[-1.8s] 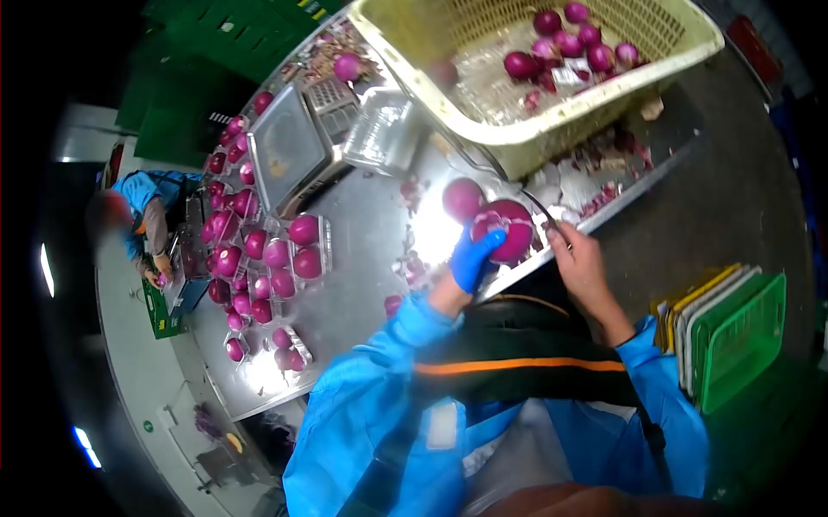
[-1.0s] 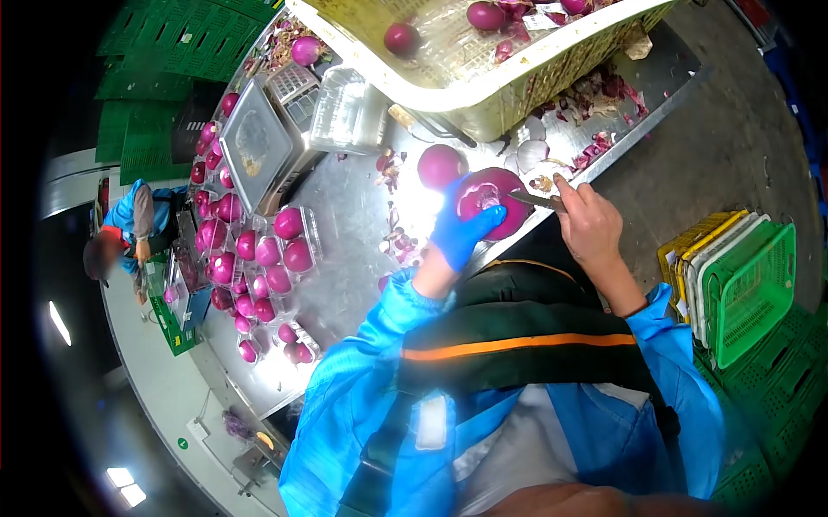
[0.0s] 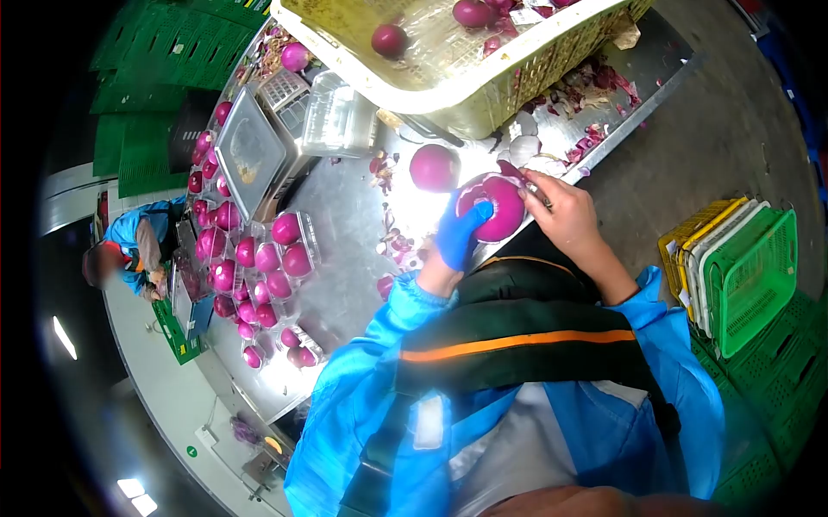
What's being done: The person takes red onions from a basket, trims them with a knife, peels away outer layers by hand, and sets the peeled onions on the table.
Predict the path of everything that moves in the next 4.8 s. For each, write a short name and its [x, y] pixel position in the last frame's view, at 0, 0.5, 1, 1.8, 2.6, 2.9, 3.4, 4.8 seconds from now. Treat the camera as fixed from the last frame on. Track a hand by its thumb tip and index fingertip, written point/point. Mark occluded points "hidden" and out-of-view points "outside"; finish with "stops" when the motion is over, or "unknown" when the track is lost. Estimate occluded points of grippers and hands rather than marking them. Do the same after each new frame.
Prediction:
curved knife: [530, 190] [529, 178] [539, 159] [528, 191] [517, 193] [536, 156] [530, 162] [555, 167]
large red onion: [492, 208] [493, 204] [507, 220] [488, 205] [488, 213] [502, 225] [519, 241] [508, 217]
left hand: [488, 207]/[486, 178] [472, 199]/[495, 182] [489, 218]/[503, 188] [494, 212]/[477, 174] [482, 212]/[487, 184] [494, 225]/[506, 193] [524, 251]/[513, 200] [523, 241]/[492, 174]
right hand: [523, 197]/[527, 169] [523, 202]/[526, 180] [540, 181]/[548, 167] [550, 208]/[548, 180] [523, 203]/[525, 185] [537, 174]/[548, 166] [540, 184]/[552, 170] [550, 182]/[566, 174]

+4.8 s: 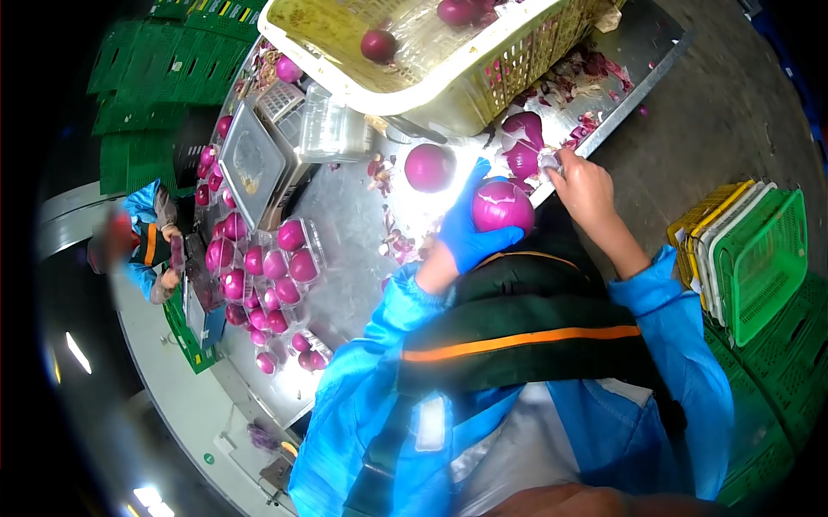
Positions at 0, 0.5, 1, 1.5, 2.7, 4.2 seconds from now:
curved knife: [549, 158] [541, 160] [486, 211] [493, 219] [506, 208] [503, 169]
large red onion: [502, 211] [508, 218] [483, 206] [462, 227] [450, 246] [495, 208]
peeled red onion: [428, 168] [428, 168] [428, 168] [428, 168] [428, 168] [439, 185]
clear plastic tray: [427, 184] [427, 184] [427, 184] [427, 184] [427, 184] [444, 214]
left hand: [517, 234]/[484, 169] [520, 243]/[499, 173] [438, 187]/[486, 180] [445, 221]/[470, 204] [465, 242]/[466, 219] [442, 197]/[431, 166]
right hand: [544, 173]/[561, 164] [544, 169]/[556, 162] [501, 206]/[506, 182] [480, 239]/[482, 201] [500, 224]/[506, 203] [501, 212]/[494, 173]

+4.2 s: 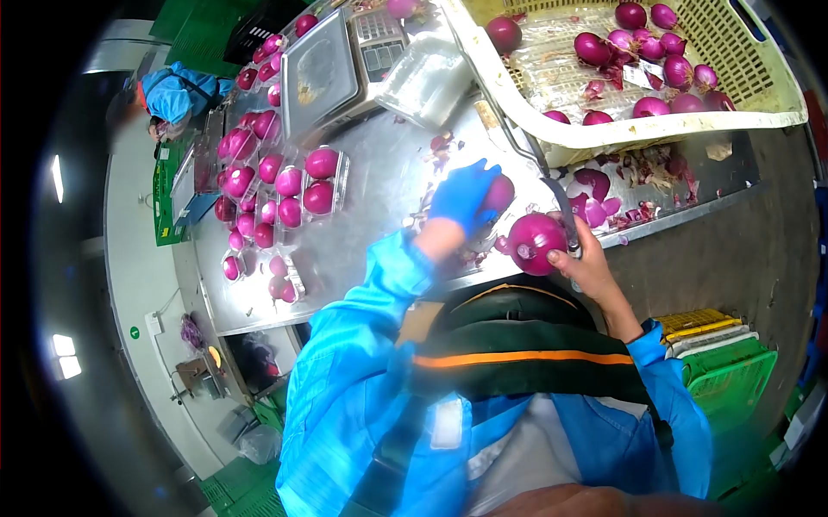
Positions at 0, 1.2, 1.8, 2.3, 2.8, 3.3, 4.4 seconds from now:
curved knife: [567, 217] [496, 144] [358, 184] [353, 192] [362, 200] [482, 191] [525, 188]
large red onion: [537, 243] [459, 202] [233, 267] [264, 272] [231, 259] stops
peeled red onion: [495, 194] [446, 166] [208, 255] [243, 267] [222, 259] stops
clear plastic tray: [486, 222] [453, 186] [222, 261] [256, 269] [234, 259] stops
clear plastic tray: hidden hidden hidden hidden hidden [415, 70] [366, 141]
left hand: [492, 206]/[497, 173] [421, 198]/[423, 180] [219, 283]/[220, 275] [252, 282]/[257, 280] [219, 204]/[215, 196] [437, 107]/[436, 107] [362, 155]/[358, 149]
right hand: [548, 255]/[555, 215] [492, 177]/[495, 159] [361, 204]/[358, 187] [356, 210]/[358, 197] [361, 216]/[371, 216] [468, 209]/[472, 222] [519, 207]/[519, 210]

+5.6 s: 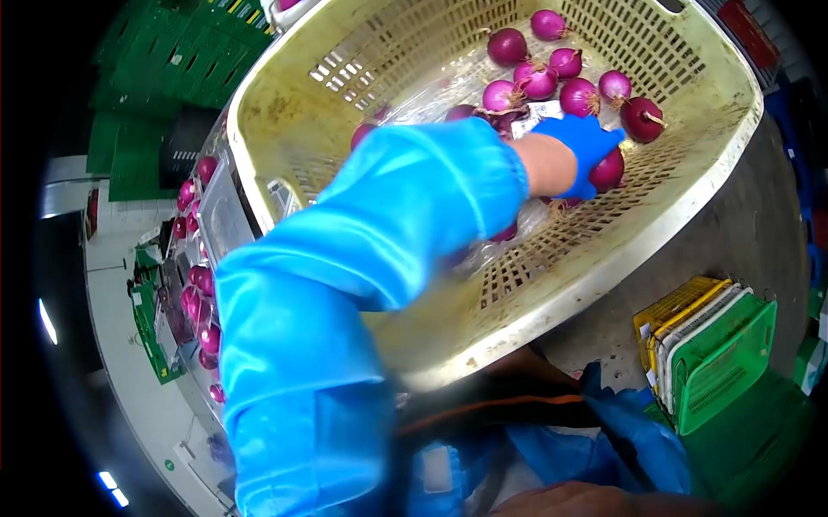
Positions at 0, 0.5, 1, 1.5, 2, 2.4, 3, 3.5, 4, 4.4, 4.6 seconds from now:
curved knife: hidden [513, 352] [413, 424] [439, 399] [417, 395] [405, 387] [410, 370] [424, 362] [485, 331] [462, 359] [447, 394]
red onion: [602, 167] [568, 136] [386, 438] [381, 410] [377, 390] [381, 404] [337, 381] [340, 364] stops
dark red onion: [365, 136] [365, 136] [365, 136] [365, 136] [365, 136] [365, 136] [365, 136] [365, 136] [367, 113] [372, 72] [279, 347]
left hand: [587, 186]/[619, 142] [594, 188]/[579, 99] [399, 475]/[391, 403] [401, 442]/[375, 382] [379, 411]/[372, 363] [399, 426]/[369, 381] [354, 389]/[321, 360] [294, 255]/[275, 206] [386, 151]/[378, 138] [390, 111]/[380, 32] [281, 398]/[271, 279]
right hand: [463, 349]/[463, 337] [511, 354]/[510, 348] [456, 420]/[440, 423] [423, 415]/[429, 382] [410, 404]/[408, 381] [428, 388]/[414, 381] [412, 379]/[413, 366] [446, 368]/[442, 360] [489, 340]/[486, 327] [482, 366]/[478, 350] [458, 384]/[454, 378]

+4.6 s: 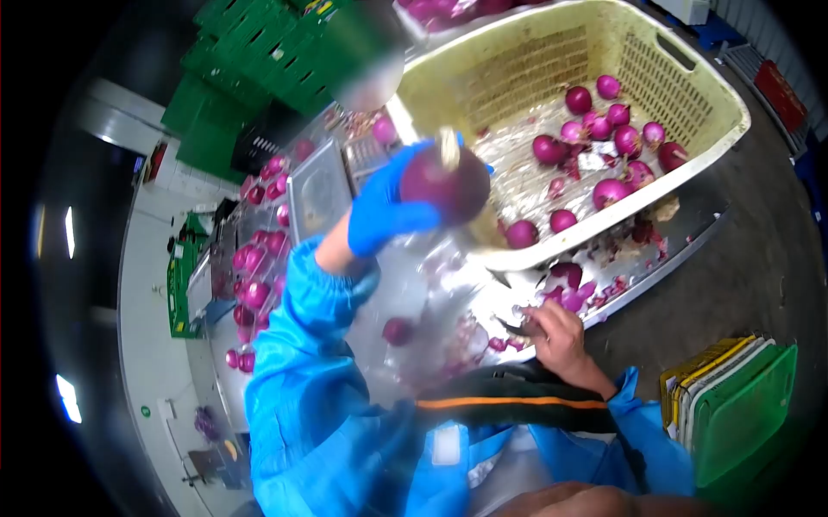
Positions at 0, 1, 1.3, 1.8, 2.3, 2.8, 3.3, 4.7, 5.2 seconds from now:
curved knife: [517, 330] [500, 313] [504, 349] [490, 333] [454, 334] [480, 311] [419, 315] [375, 319] [382, 316]
red onion: [397, 332] [397, 332] [397, 332] [397, 332] [397, 332] [397, 332] [401, 345] [267, 379] [274, 370]
dark red onion: [445, 185] [456, 348] [456, 336] [459, 336] [443, 345] [439, 328] [405, 326] [256, 368] [264, 362]
clear plastic tray: [400, 337] [400, 337] [400, 337] [400, 337] [400, 337] [400, 337] [407, 356] [264, 374] [270, 366]
left hand: [436, 214]/[453, 147] [471, 369]/[458, 317] [475, 355]/[464, 308] [457, 352]/[467, 322] [459, 364]/[439, 320] [444, 344]/[441, 310] [403, 362]/[401, 343] [263, 385]/[266, 385] [259, 342]/[250, 337]
right hand: [528, 322]/[528, 311] [476, 344]/[486, 327] [482, 361]/[492, 344] [476, 344]/[479, 319] [487, 338]/[476, 321] [469, 341]/[478, 306] [408, 344]/[412, 307] [381, 339]/[386, 339] [385, 337]/[390, 338]

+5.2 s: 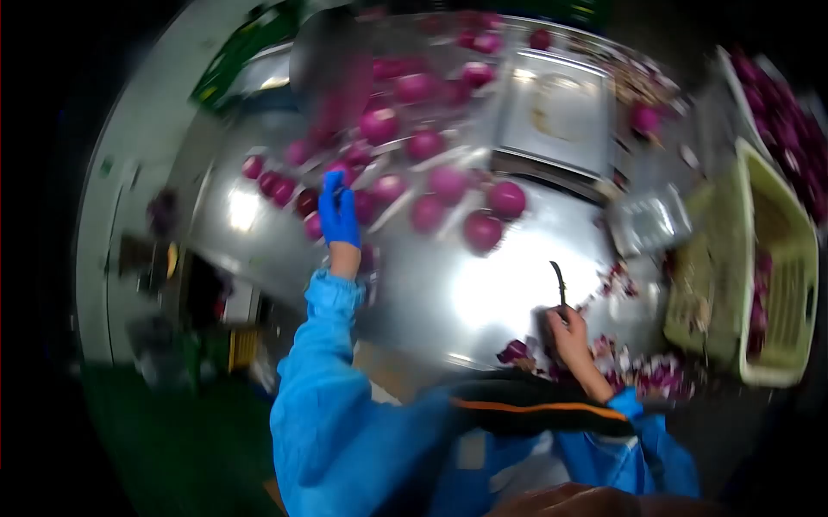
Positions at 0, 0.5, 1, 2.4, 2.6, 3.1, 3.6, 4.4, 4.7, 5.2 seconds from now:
curved knife: [560, 290] [633, 334] [649, 358] [665, 377] [689, 386] [675, 382] [665, 363] [654, 380] [648, 377] [661, 383]
red onion with roots: [730, 275] [730, 275] [730, 275] [770, 274] [790, 304] [665, 353] [671, 370] [639, 364] [638, 374] [642, 370]
clear plastic tray: hidden [654, 216] [588, 296] stops
left hand: [353, 190]/[340, 173] [646, 249]/[637, 246] [614, 325]/[606, 317] [770, 294]/[779, 270] [801, 340]/[799, 291] [683, 371]/[678, 340] [689, 397]/[686, 353] [649, 388]/[657, 343] [649, 397]/[656, 354] [643, 388]/[670, 352]
right hand: [550, 313]/[548, 314] [614, 346]/[609, 345] [638, 371]/[635, 365] [661, 392]/[669, 389] [686, 398]/[690, 392] [671, 393]/[685, 382] [659, 387]/[669, 376] [655, 391]/[666, 379] [650, 390]/[663, 377] [652, 387]/[657, 382]

